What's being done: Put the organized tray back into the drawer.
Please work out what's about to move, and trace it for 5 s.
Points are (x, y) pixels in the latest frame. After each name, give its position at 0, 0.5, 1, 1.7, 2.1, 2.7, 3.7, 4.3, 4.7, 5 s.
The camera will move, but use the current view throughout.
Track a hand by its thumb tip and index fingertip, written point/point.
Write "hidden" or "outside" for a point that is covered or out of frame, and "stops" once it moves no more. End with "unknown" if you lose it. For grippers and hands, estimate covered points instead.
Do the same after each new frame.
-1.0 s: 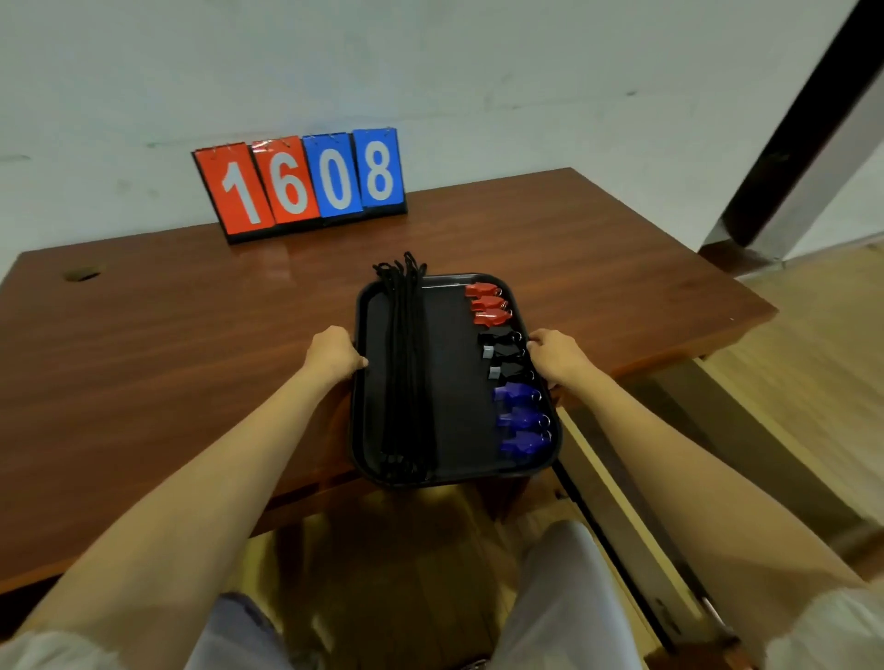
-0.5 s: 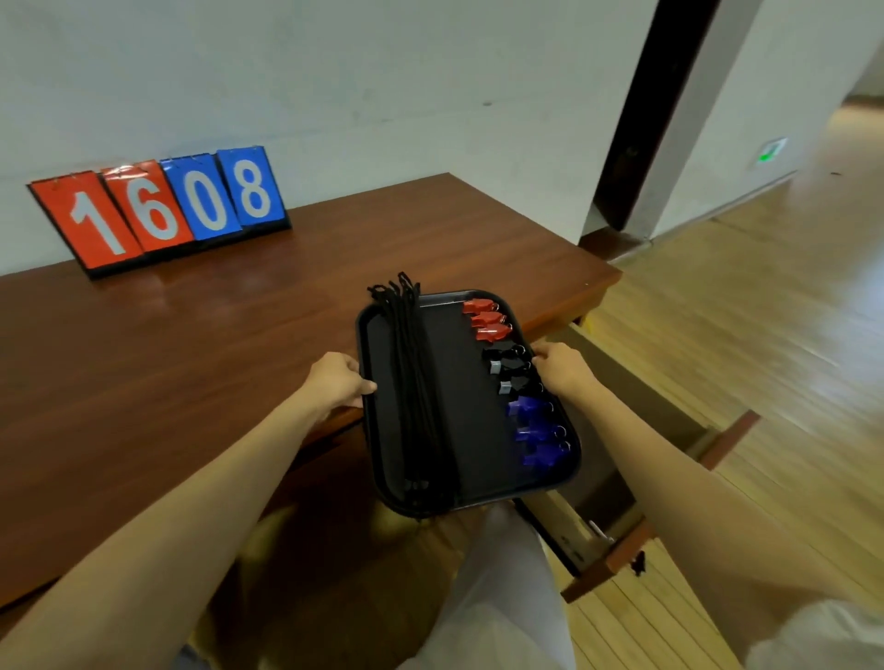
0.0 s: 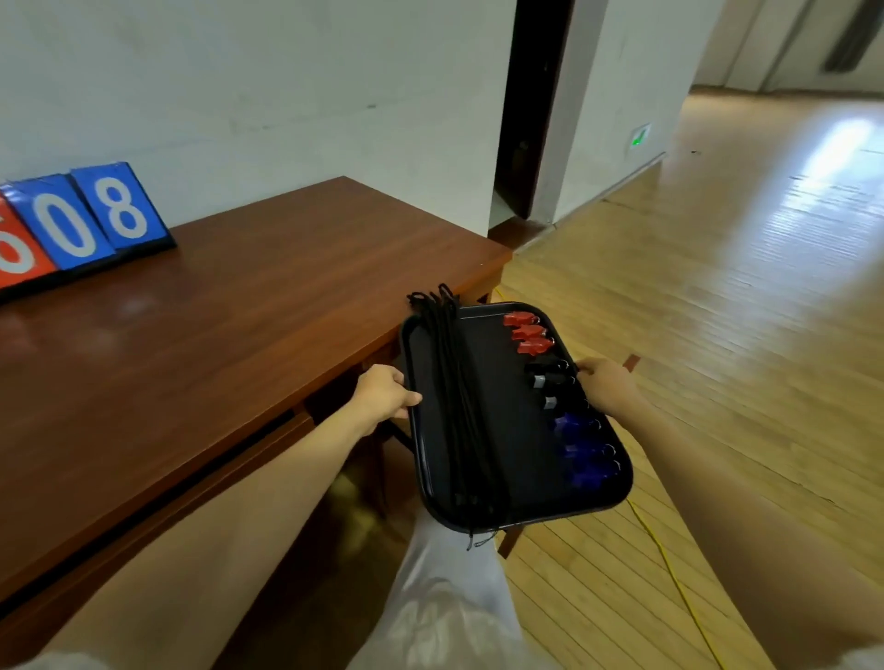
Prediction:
black tray with cords and colored clips: (508, 412) (533, 439) (515, 415) (497, 394) (486, 386) (478, 390) (470, 414) stops
left hand: (417, 397)/(402, 378) (445, 415)/(435, 399) (438, 395)/(426, 383) (431, 386)/(424, 384) (427, 387)/(410, 377) (446, 404)/(450, 397) (455, 426)/(449, 423) (435, 391)/(438, 371) (426, 381)/(439, 366) (420, 384)/(420, 371)
right hand: (585, 372)/(572, 371) (607, 413)/(599, 413) (580, 393)/(576, 386) (553, 359)/(548, 360) (532, 352)/(530, 360) (523, 356)/(524, 355) (514, 375)/(513, 370) (460, 380)/(454, 371) (447, 390)/(443, 377) (444, 395)/(440, 379)

